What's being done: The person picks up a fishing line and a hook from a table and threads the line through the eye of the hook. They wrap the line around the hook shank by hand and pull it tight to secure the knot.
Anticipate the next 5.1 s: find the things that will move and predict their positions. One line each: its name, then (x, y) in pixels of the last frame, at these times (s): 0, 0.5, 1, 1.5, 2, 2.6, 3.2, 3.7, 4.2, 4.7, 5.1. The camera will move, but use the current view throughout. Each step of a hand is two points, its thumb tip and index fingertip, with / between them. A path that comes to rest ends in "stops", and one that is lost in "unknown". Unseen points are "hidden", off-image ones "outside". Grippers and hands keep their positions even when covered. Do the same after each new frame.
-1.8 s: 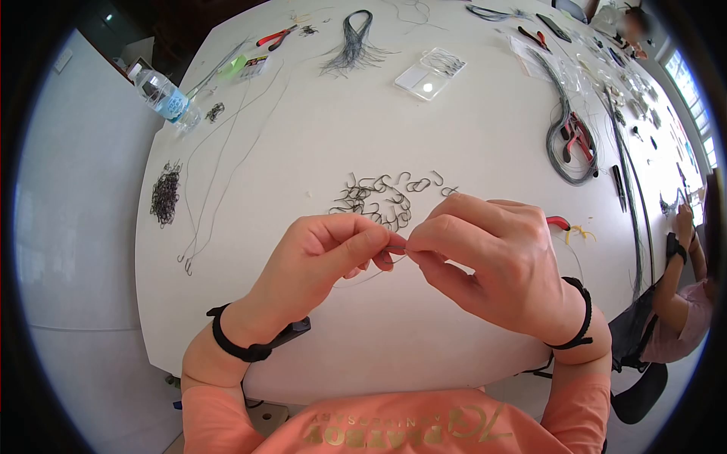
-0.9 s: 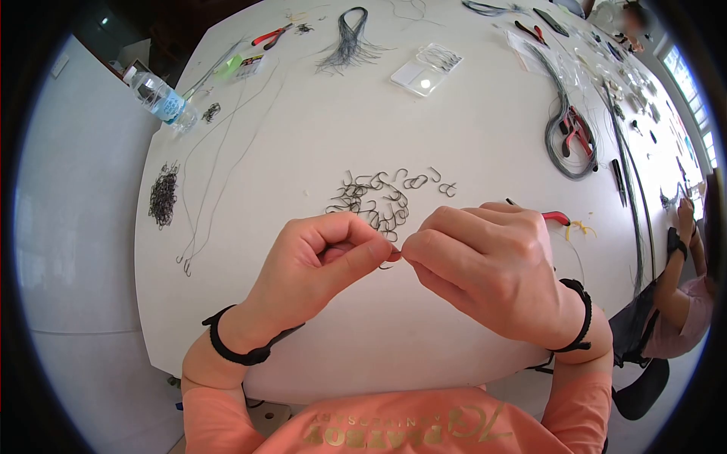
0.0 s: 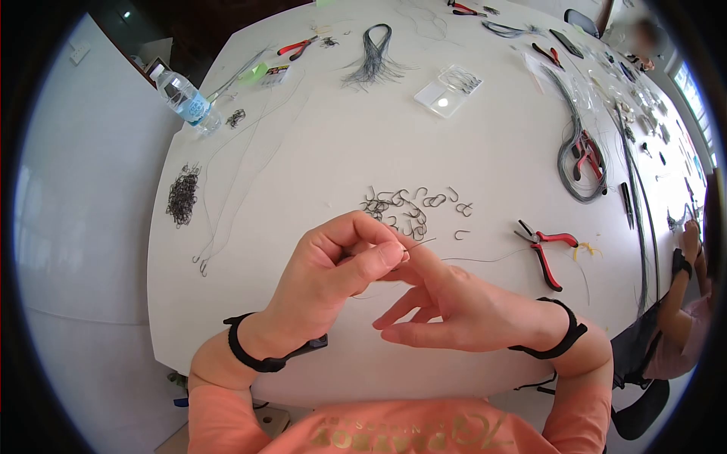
small black fishing hook: (404, 251) (398, 243) (422, 272) (429, 289) (418, 266) (420, 277) (419, 281) (412, 271) (247, 182) (302, 195) (333, 203)
thin gray fishing line: (454, 259) (362, 308) (476, 281) (478, 279) (414, 295) (419, 294) (423, 294) (416, 298) (374, 319) (412, 305) (426, 293)
left hand: (391, 249)/(386, 255) (385, 243)/(383, 250) (402, 273)/(406, 274) (413, 289)/(412, 283) (395, 268)/(398, 267) (398, 282)/(398, 278) (401, 284)/(399, 282) (401, 270)/(397, 270) (231, 189)/(249, 199) (293, 194)/(289, 200) (321, 205)/(311, 212)
right hand: (391, 334)/(387, 234) (404, 294)/(405, 241) (377, 305)/(364, 276) (378, 316)/(373, 307) (443, 284)/(448, 258) (449, 279)/(455, 275) (457, 282)/(457, 278) (448, 283)/(443, 241) (429, 355)/(415, 339) (680, 356)/(686, 345) unknown

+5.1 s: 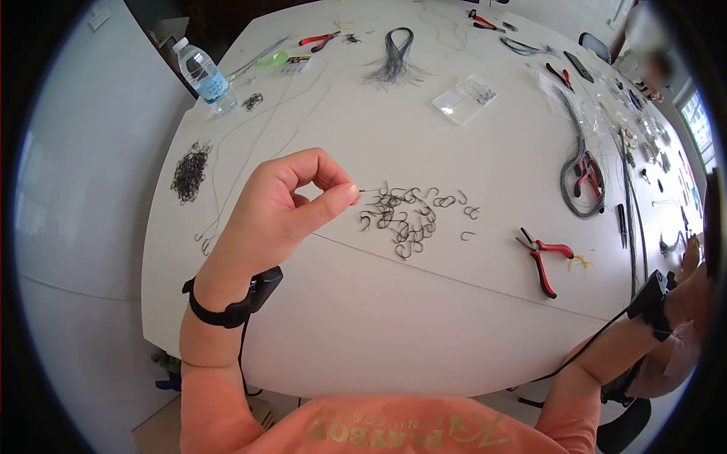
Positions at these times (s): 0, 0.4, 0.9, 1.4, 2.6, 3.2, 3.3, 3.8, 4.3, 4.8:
small black fishing hook: (360, 191) (379, 210) (439, 276) (440, 284) (443, 299) (441, 303) (441, 305) (440, 298) stops
thin gray fishing line: (449, 279) (473, 279) (450, 305) (460, 306) (473, 257) (475, 262) (473, 264) (470, 260) stops
left hand: (349, 191)/(337, 198) (368, 210)/(357, 216) (425, 278)/(421, 275) (424, 285)/(427, 279) (425, 297)/(431, 289) (422, 303)/(428, 293) (421, 305)/(429, 293) (424, 296)/(427, 294) (423, 301)/(424, 297) (423, 298)/(428, 292)

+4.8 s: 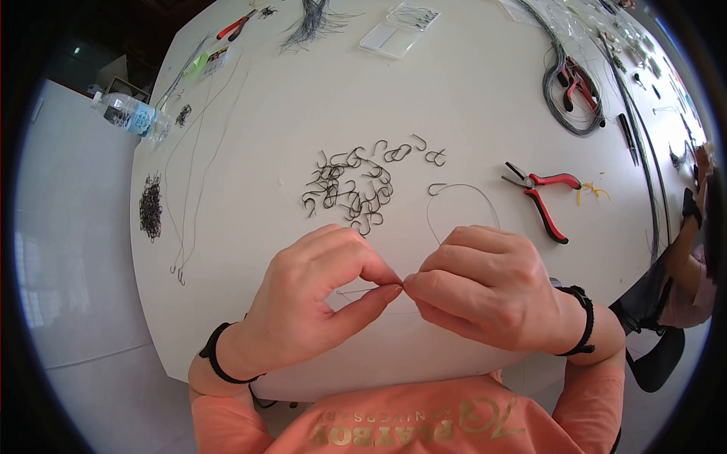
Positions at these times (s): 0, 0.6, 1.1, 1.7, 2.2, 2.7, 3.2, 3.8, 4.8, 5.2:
small black fishing hook: (403, 286) (400, 284) (400, 288) (398, 283) (401, 282) (384, 262) (380, 256) (390, 268) (394, 269) (396, 272)
thin gray fishing line: (431, 227) (429, 226) (423, 229) (426, 227) (426, 226) (441, 214) (430, 209) (435, 214) (432, 219) (427, 226)
left hand: (381, 290)/(380, 285) (380, 286)/(376, 284) (383, 289)/(389, 279) (383, 291)/(383, 284) (385, 288)/(383, 284) (363, 268)/(362, 268) (361, 268)/(358, 266) (371, 277)/(369, 274) (375, 276)/(373, 275) (375, 279)/(376, 278)
right hand: (435, 294)/(437, 287) (419, 290)/(432, 280) (425, 290)/(425, 290) (430, 290)/(438, 288) (418, 287)/(428, 277) (432, 275)/(442, 265) (410, 274)/(422, 259) (422, 273)/(430, 270) (424, 282)/(434, 264) (424, 288)/(428, 274)

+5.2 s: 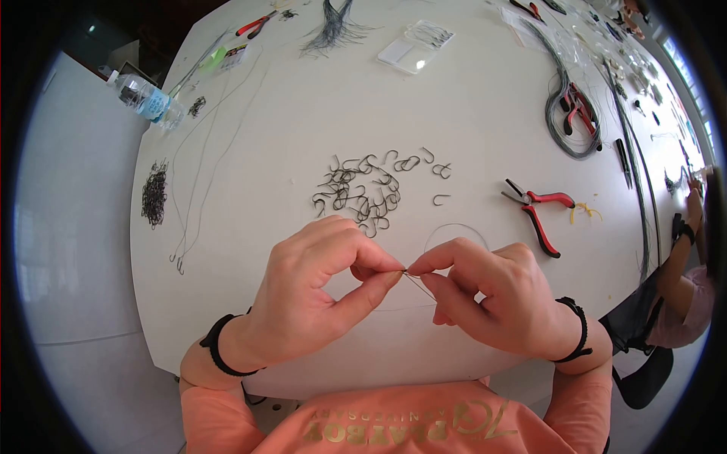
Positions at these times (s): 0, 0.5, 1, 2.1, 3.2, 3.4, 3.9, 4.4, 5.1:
small black fishing hook: (404, 270) (407, 276) (407, 275) (418, 291) (408, 275) (405, 268) (405, 263) (424, 295) (419, 289)
thin gray fishing line: (435, 229) (434, 231) (436, 229) (440, 226) (427, 239) (431, 234) (433, 243) (439, 304) (441, 281)
left hand: (383, 276)/(386, 274) (384, 280)/(389, 276) (382, 278)/(388, 277) (393, 291)/(398, 289) (383, 275)/(386, 277) (382, 270)/(385, 271) (377, 262)/(388, 261) (399, 292)/(403, 289) (389, 285)/(398, 288)
right hand: (428, 287)/(433, 274) (434, 289)/(436, 280) (439, 281)/(442, 272) (437, 275)/(439, 275) (424, 285)/(438, 283) (422, 289)/(433, 292) (427, 299)/(427, 305) (437, 266)/(443, 267) (433, 278)/(430, 274)

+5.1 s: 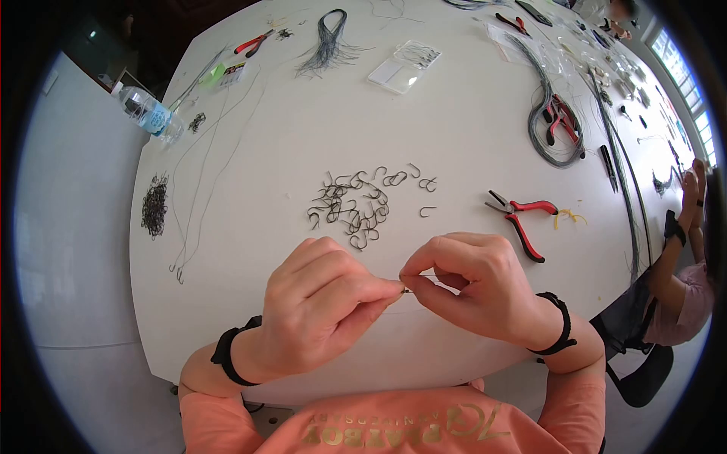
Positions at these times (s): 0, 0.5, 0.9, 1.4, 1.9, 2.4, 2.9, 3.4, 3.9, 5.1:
small black fishing hook: (406, 291) (399, 285) (391, 267) (399, 275) (400, 280) (391, 276) (389, 281) (381, 260) (381, 261) (402, 289)
thin gray fishing line: (426, 284) (414, 253) (415, 245) (415, 317) (406, 338) (406, 334) (401, 314) (410, 247) (404, 249) (416, 245)
left hand: (378, 289)/(386, 289) (377, 285)/(385, 281) (370, 266)/(376, 265) (371, 272)/(381, 272) (371, 277)/(382, 275) (367, 274)/(373, 275) (368, 286)/(368, 285) (360, 262)/(365, 260) (358, 261)/(358, 260) (387, 286)/(383, 288)
right hand: (419, 282)/(415, 277) (408, 295)/(414, 295) (406, 289)/(404, 291) (403, 276)/(406, 312) (411, 281)/(396, 315) (409, 282)/(396, 304) (401, 273)/(403, 271) (389, 299)/(388, 291) (403, 286)/(398, 268) (415, 279)/(415, 277)

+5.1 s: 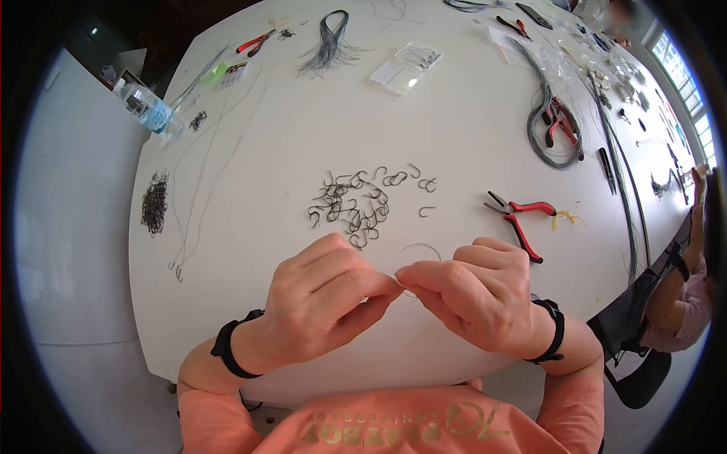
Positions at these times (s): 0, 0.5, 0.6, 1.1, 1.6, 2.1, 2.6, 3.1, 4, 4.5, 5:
small black fishing hook: (402, 287) (410, 299) (410, 301) (398, 289) (391, 272) (394, 280) (394, 279) stops
thin gray fishing line: (416, 244) (402, 252) (401, 253) (390, 261) (414, 247) (398, 369) (398, 369) (399, 368) (396, 362) (399, 363) (399, 340)
left hand: (388, 284)/(384, 286) (388, 291)/(388, 294) (390, 293)/(390, 296) (380, 284)/(381, 288) (370, 272)/(373, 274) (370, 279)/(378, 277) (372, 277)/(378, 277) (372, 278)/(378, 278) (369, 274)/(369, 272) (369, 276)/(370, 278) (377, 276)/(374, 274)
right hand: (415, 277)/(415, 275) (414, 277)/(417, 272) (412, 280)/(417, 276) (409, 297)/(415, 288) (398, 307)/(406, 301) (399, 287)/(380, 314) (400, 280)/(373, 319) (396, 281)/(373, 317) (397, 270)/(391, 318) (395, 274)/(393, 323) (395, 270)/(397, 297)

